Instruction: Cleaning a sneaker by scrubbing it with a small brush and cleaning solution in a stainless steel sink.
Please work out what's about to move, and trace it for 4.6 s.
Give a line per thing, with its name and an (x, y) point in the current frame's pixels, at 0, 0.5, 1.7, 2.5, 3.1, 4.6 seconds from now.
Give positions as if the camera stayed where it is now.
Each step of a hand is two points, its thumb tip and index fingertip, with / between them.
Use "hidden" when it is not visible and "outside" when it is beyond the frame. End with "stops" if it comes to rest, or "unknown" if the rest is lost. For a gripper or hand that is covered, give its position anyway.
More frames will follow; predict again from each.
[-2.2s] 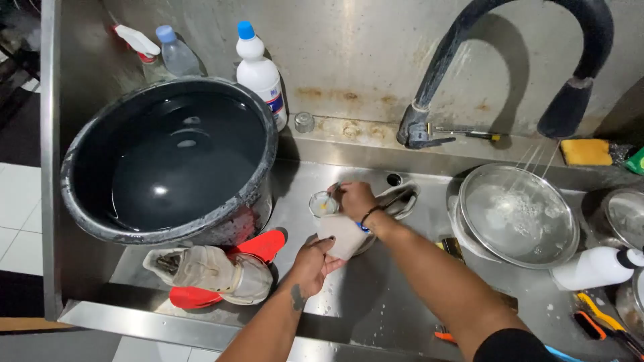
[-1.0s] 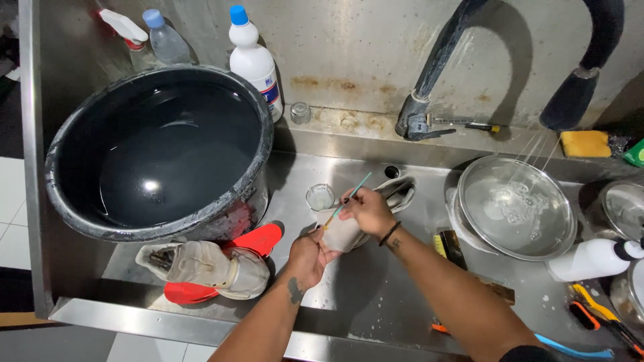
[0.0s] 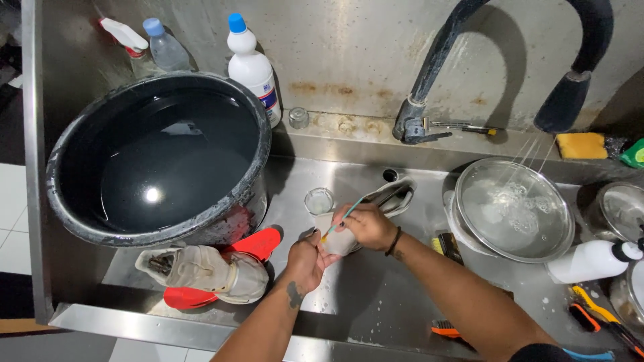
white sneaker with orange stripes: (350, 229) (349, 226) (349, 228) (351, 225) (362, 231) (368, 233)
thin teal paintbrush: (344, 216) (328, 196) (364, 198) (371, 212) (372, 184) (377, 236)
left hand: (316, 234)/(325, 236) (323, 240)/(325, 235) (328, 242)/(325, 221) (325, 242)/(319, 223) (340, 251)/(342, 234) (390, 210)/(388, 201)
right hand: (339, 217)/(336, 225) (325, 201)/(320, 200) (367, 197)/(358, 200) (374, 215)/(364, 218) (372, 183)/(365, 185) (377, 237)/(373, 239)

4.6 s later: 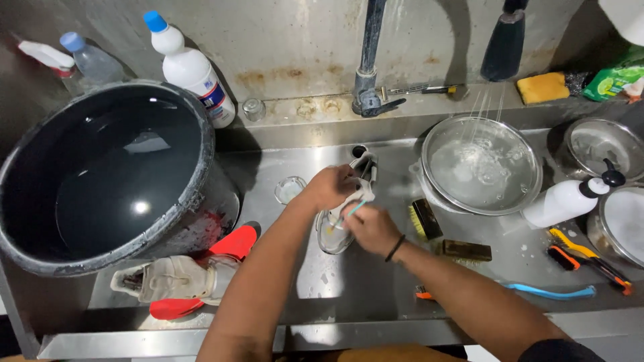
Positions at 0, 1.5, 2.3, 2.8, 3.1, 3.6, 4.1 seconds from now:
white sneaker with orange stripes: (340, 213) (324, 251) (312, 231) (312, 244) (313, 248) stops
thin teal paintbrush: (348, 214) (300, 177) (360, 194) (360, 192) (356, 188) (353, 174) (323, 159)
left hand: (357, 186)/(355, 177) (298, 246)/(299, 237) (286, 242)/(289, 243) (304, 270)/(302, 266) (310, 282)/(313, 271) (328, 284)/(328, 269) (331, 287)/(332, 272)
right hand: (347, 215)/(345, 218) (300, 180)/(300, 182) (363, 192)/(357, 193) (362, 194)/(357, 194) (359, 188)/(352, 190) (351, 173)/(349, 174) (320, 162)/(317, 163)

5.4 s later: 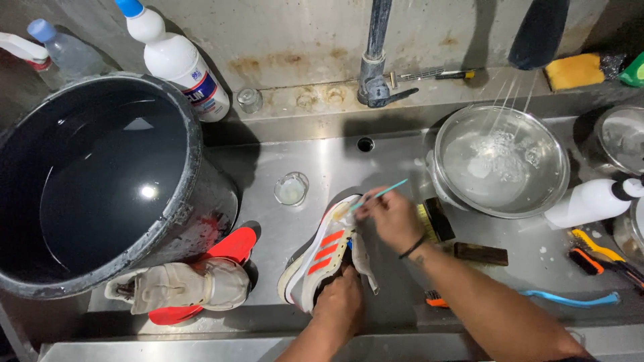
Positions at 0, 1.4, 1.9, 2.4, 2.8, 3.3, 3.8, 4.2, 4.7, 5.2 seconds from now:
white sneaker with orange stripes: (326, 252) (323, 243) (323, 242) (322, 241) (324, 240) (321, 237) (315, 241) (304, 248) stops
thin teal paintbrush: (372, 198) (314, 157) (368, 185) (370, 187) (386, 175) (386, 175) (380, 170) (301, 172) (351, 177) (366, 176)
left hand: (348, 287)/(349, 276) (349, 266)/(347, 274) (349, 264)/(349, 273) (349, 260)/(347, 269) (349, 259)/(345, 269) (344, 258)/(340, 265) (336, 263)/(330, 267) (327, 268)/(322, 272) stops
right hand: (366, 196)/(364, 200) (309, 160)/(320, 167) (367, 184)/(364, 188) (370, 184)/(367, 187) (386, 173)/(385, 174) (386, 177)/(385, 173) (383, 169)/(381, 167) (309, 169)/(309, 183) (350, 174)/(347, 176) (367, 176)/(363, 177)

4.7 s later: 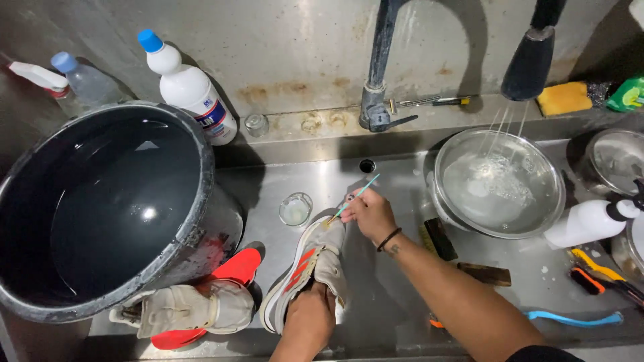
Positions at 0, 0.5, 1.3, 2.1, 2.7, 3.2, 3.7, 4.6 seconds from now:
thin teal paintbrush: (352, 200) (368, 200) (353, 202) (355, 210) (371, 199) (366, 214) (361, 219) (344, 177)
left hand: (330, 291)/(324, 296) (329, 290)/(323, 296) (325, 287)/(318, 295) (313, 286)/(314, 287) (306, 282)/(310, 288) (300, 287)/(300, 291) (298, 280)/(296, 291) (304, 272)/(316, 268)
right hand: (352, 198)/(348, 199) (369, 199)/(365, 200) (355, 203)/(347, 205) (355, 208)/(351, 213) (372, 203)/(367, 203) (367, 215)/(361, 218) (361, 218)/(356, 223) (341, 175)/(340, 175)

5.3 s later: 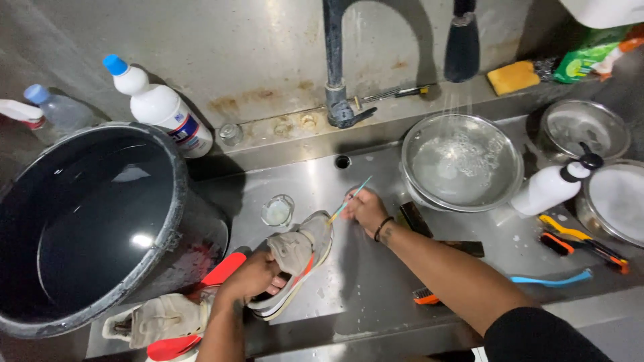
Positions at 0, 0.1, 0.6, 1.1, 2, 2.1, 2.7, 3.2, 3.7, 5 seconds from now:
thin teal paintbrush: (349, 199) (349, 204) (373, 100) (287, 194) (347, 188) (338, 204) (284, 197) (337, 189) (337, 191) (347, 192)
left hand: (281, 263)/(292, 266) (277, 262)/(286, 268) (271, 275)/(283, 254) (268, 256)/(275, 254) (270, 250)/(269, 243) (273, 249)/(272, 244) (271, 251)/(271, 247) (260, 269)/(273, 250) (262, 263)/(272, 254) (266, 264)/(274, 253)
right hand: (350, 201)/(346, 201) (346, 207)/(345, 206) (370, 98)/(367, 101) (287, 197)/(281, 193) (346, 188)/(341, 189) (337, 206)/(331, 207) (286, 198)/(283, 199) (335, 185)/(336, 194) (333, 188)/(332, 196) (346, 191)/(343, 196)

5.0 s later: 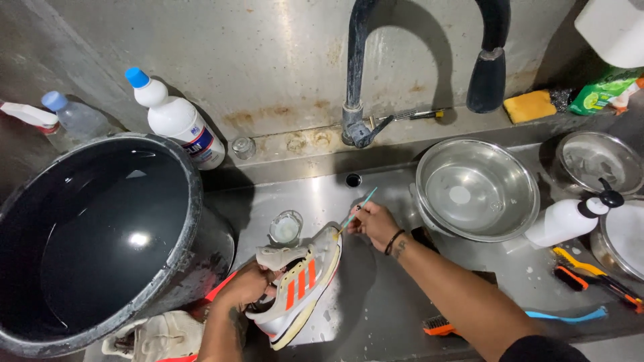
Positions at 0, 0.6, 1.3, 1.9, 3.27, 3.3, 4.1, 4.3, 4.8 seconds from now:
white sneaker with orange stripes: (298, 282) (294, 272) (281, 277) (263, 289) (290, 291) (289, 290) (278, 299) (280, 299) (284, 303)
thin teal paintbrush: (356, 211) (371, 196) (335, 231) (291, 219) (331, 262) (328, 267) (306, 205) (312, 212) (304, 238)
left hand: (273, 283)/(280, 272) (268, 307)/(275, 304) (266, 312)/(269, 315) (257, 315)/(252, 300) (266, 305)/(275, 299) (265, 305)/(274, 301) (254, 314)/(267, 307) (264, 322)/(265, 325) (263, 321)/(272, 323)
right hand: (355, 211)/(352, 216) (371, 196)/(367, 199) (333, 226)/(328, 237) (290, 217)/(290, 221) (331, 262)/(319, 273) (329, 265)/(318, 275) (307, 207)/(303, 206) (309, 219)/(307, 218) (299, 244)/(297, 250)

